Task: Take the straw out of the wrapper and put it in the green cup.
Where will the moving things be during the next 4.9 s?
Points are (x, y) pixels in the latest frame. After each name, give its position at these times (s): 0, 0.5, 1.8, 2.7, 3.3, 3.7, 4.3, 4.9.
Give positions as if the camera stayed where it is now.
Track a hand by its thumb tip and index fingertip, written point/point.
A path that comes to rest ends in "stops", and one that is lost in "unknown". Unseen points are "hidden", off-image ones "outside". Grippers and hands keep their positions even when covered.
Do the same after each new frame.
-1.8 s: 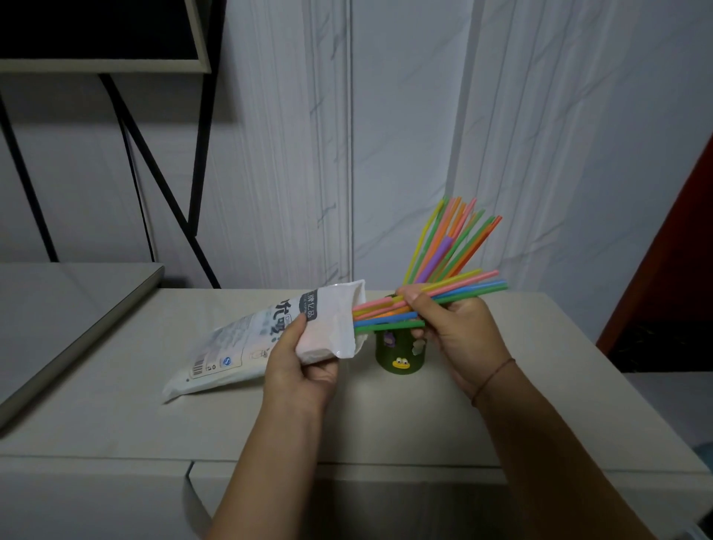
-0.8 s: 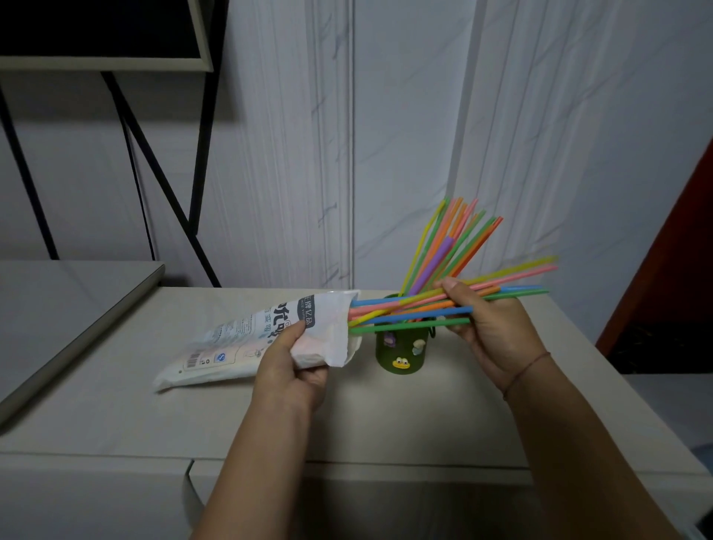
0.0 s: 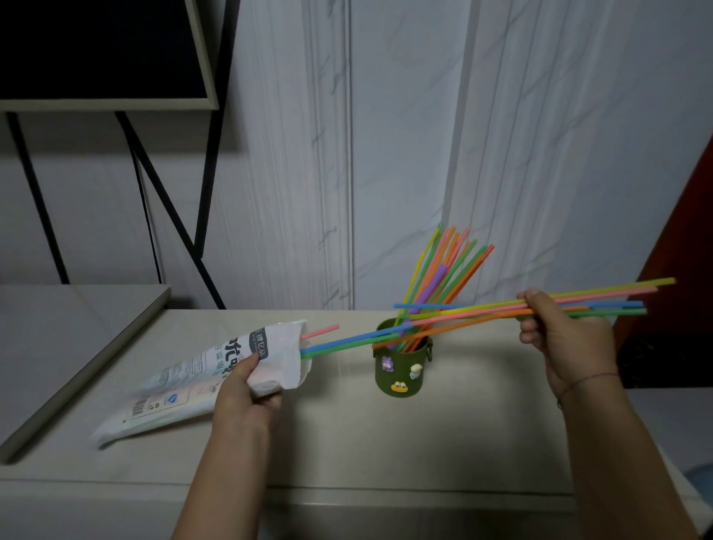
white plastic straw bag: (208, 382) (216, 379) (256, 370) (264, 327) (289, 306) (261, 305) (258, 372) (263, 370)
bunch of multicolored straws: (530, 307) (526, 292) (442, 298) (462, 308) stops
bunch of green, yellow and orange straws: hidden hidden hidden hidden hidden (408, 373) (383, 353) (403, 337)
left hand: (268, 350)/(256, 349) (274, 350)/(261, 347) (310, 349)/(299, 347) (338, 335)/(321, 326) (371, 342)/(352, 318) (350, 336)/(327, 314) (307, 344)/(300, 340) (308, 340)/(303, 337)
right hand: (529, 285)/(526, 295) (516, 282)/(514, 298) (432, 316)/(438, 321) (434, 351)/(402, 359) (395, 340)/(364, 339) (409, 345)/(388, 352) (415, 338)/(412, 339) (397, 326)/(389, 329)

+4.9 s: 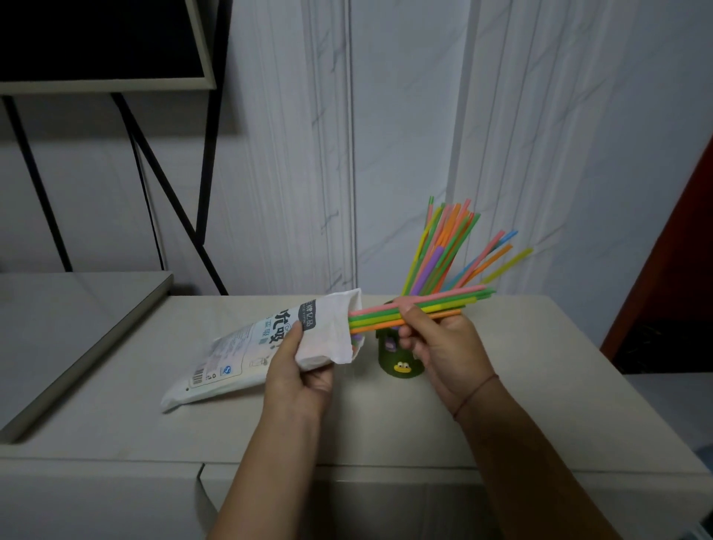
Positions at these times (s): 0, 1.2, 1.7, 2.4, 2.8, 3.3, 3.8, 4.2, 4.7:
white plastic straw bag: (265, 349) (264, 348) (248, 351) (229, 351) (243, 347) (259, 343) (263, 338) (270, 288) (263, 312)
bunch of green, yellow and orange straws: (407, 313) (438, 308) (448, 303) (512, 271) (456, 269) (434, 264) (446, 268) stops
left hand: (310, 318)/(306, 316) (318, 326)/(305, 322) (304, 324)/(292, 323) (278, 323)/(269, 321) (293, 323)/(284, 320) (306, 322)/(297, 316) (318, 320)/(306, 314) (349, 316)/(329, 304) (337, 318)/(321, 311)
right hand: (400, 301)/(393, 305) (432, 290)/(425, 294) (425, 289)/(420, 296) (481, 274)/(480, 288) (437, 289)/(439, 288) (428, 283)/(430, 297) (460, 293)/(439, 315) (413, 335)/(383, 335) (392, 331)/(384, 335)

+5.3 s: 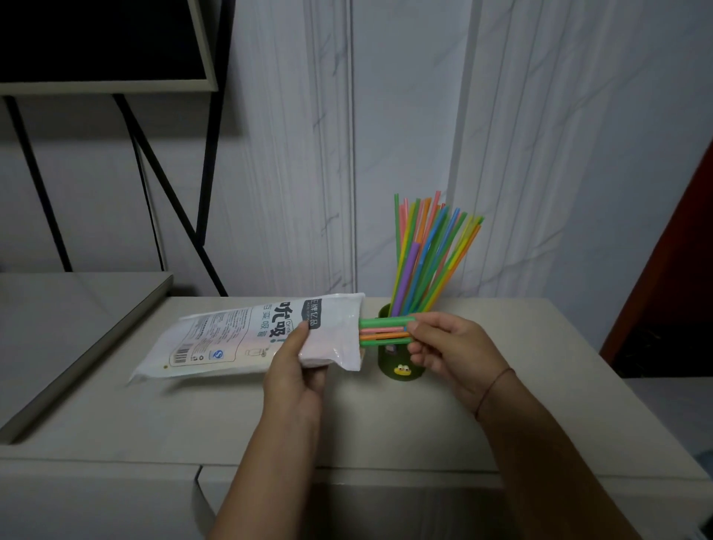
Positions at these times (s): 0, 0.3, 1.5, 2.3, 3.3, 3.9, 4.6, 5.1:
white plastic straw bag: (254, 335) (264, 335) (250, 346) (241, 353) (248, 348) (261, 347) (262, 340) (253, 290)
bunch of orange, pink and green straws: (385, 331) (385, 340) (423, 319) (457, 303) (443, 277) (429, 282) (457, 287) (457, 287)
bunch of thick purple and pink straws with a green one: hidden hidden hidden (343, 330) (350, 329) (362, 333) (376, 341) (396, 363)
left hand: (316, 323)/(301, 317) (327, 325)/(311, 317) (304, 322)/(294, 320) (298, 329)/(288, 325) (304, 328)/(292, 327) (316, 328)/(303, 326) (323, 328)/(308, 323) (341, 312)/(321, 301)
right hand: (405, 324)/(402, 319) (388, 323)/(384, 325) (412, 305)/(410, 312) (432, 293)/(427, 299) (414, 298)/(421, 306) (419, 296)/(429, 312) (437, 296)/(434, 320) (397, 327)/(372, 338)

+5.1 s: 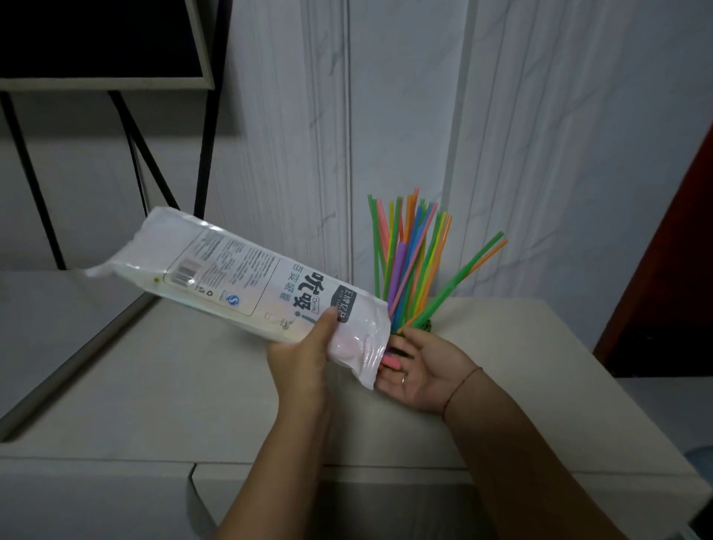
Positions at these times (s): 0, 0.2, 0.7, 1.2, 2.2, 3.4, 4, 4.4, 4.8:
white plastic straw bag: (248, 287) (248, 294) (243, 345) (251, 345) (252, 341) (262, 339) (256, 337) (237, 282) (236, 264)
bunch of thick purple and pink straws with a green one: (391, 361) (397, 358) (382, 325) (412, 310) (508, 286) (426, 287) (444, 295) stops
left hand: (336, 310)/(317, 299) (333, 310)/(309, 302) (304, 329)/(297, 324) (311, 329)/(300, 324) (312, 329)/(300, 326) (319, 327)/(306, 322) (314, 325)/(299, 318) (329, 309)/(309, 297) (343, 305)/(312, 286)
right hand: (392, 326)/(367, 336) (384, 328)/(370, 339) (414, 303)/(411, 309) (408, 300)/(406, 302) (495, 276)/(492, 281) (426, 295)/(427, 303) (415, 320)/(416, 337) (372, 325)/(348, 336) (369, 330)/(352, 336)

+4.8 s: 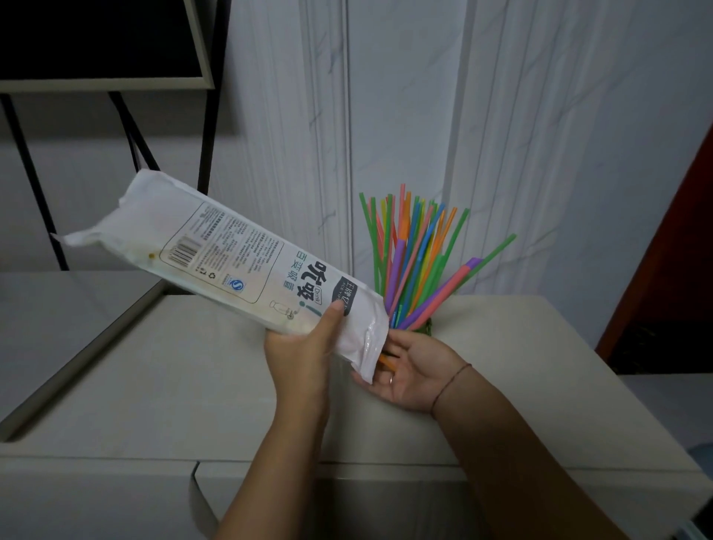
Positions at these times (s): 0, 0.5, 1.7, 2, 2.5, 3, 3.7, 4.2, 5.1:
white plastic straw bag: (236, 263) (228, 288) (242, 340) (259, 339) (255, 339) (245, 344) (258, 343) (260, 341) (250, 268)
bunch of green, orange, yellow and pink straws: (388, 362) (386, 355) (405, 307) (425, 301) (434, 296) (477, 286) (454, 271) (448, 274) (457, 274)
left hand: (343, 303)/(312, 284) (317, 301)/(293, 294) (298, 323)/(282, 321) (313, 326)/(297, 325) (310, 328)/(293, 327) (300, 326)/(284, 326) (310, 327)/(292, 325) (310, 325)/(293, 323) (340, 303)/(317, 288)
right hand: (370, 328)/(353, 334) (376, 335)/(363, 341) (420, 290)/(418, 291) (382, 301)/(382, 300) (393, 297)/(389, 297) (444, 281)/(440, 284) (415, 302)/(414, 307) (431, 283)/(429, 284) (370, 324)/(351, 341)

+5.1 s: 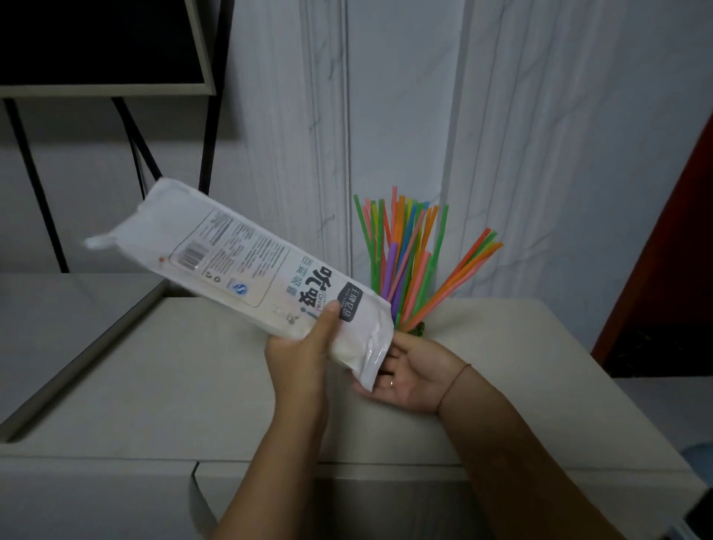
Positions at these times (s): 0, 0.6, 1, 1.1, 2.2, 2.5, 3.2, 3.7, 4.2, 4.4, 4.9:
white plastic straw bag: (251, 271) (237, 325) (249, 333) (246, 336) (265, 342) (243, 347) (248, 346) (266, 341) (256, 345) (235, 353) (241, 352)
bunch of pink and yellow straws: hidden (375, 352) (386, 324) (392, 321) (431, 302) (461, 294) (498, 283) (435, 295) (427, 297) (460, 289) (507, 281)
left hand: (339, 305)/(316, 290) (304, 319)/(287, 315) (302, 320)/(288, 316) (299, 323)/(285, 318) (316, 329)/(301, 325) (294, 328)/(280, 326) (299, 328)/(284, 326) (320, 332)/(304, 327) (306, 326)/(290, 327) (285, 328)/(272, 329) (291, 329)/(280, 333)
right hand: (368, 326)/(350, 342) (367, 338)/(367, 343) (401, 316)/(395, 314) (418, 307)/(411, 308) (396, 300)/(389, 302) (442, 286)/(435, 289) (471, 276)/(466, 280) (402, 294)/(395, 298) (391, 299)/(383, 303) (435, 284)/(426, 288) (469, 277)/(463, 280)

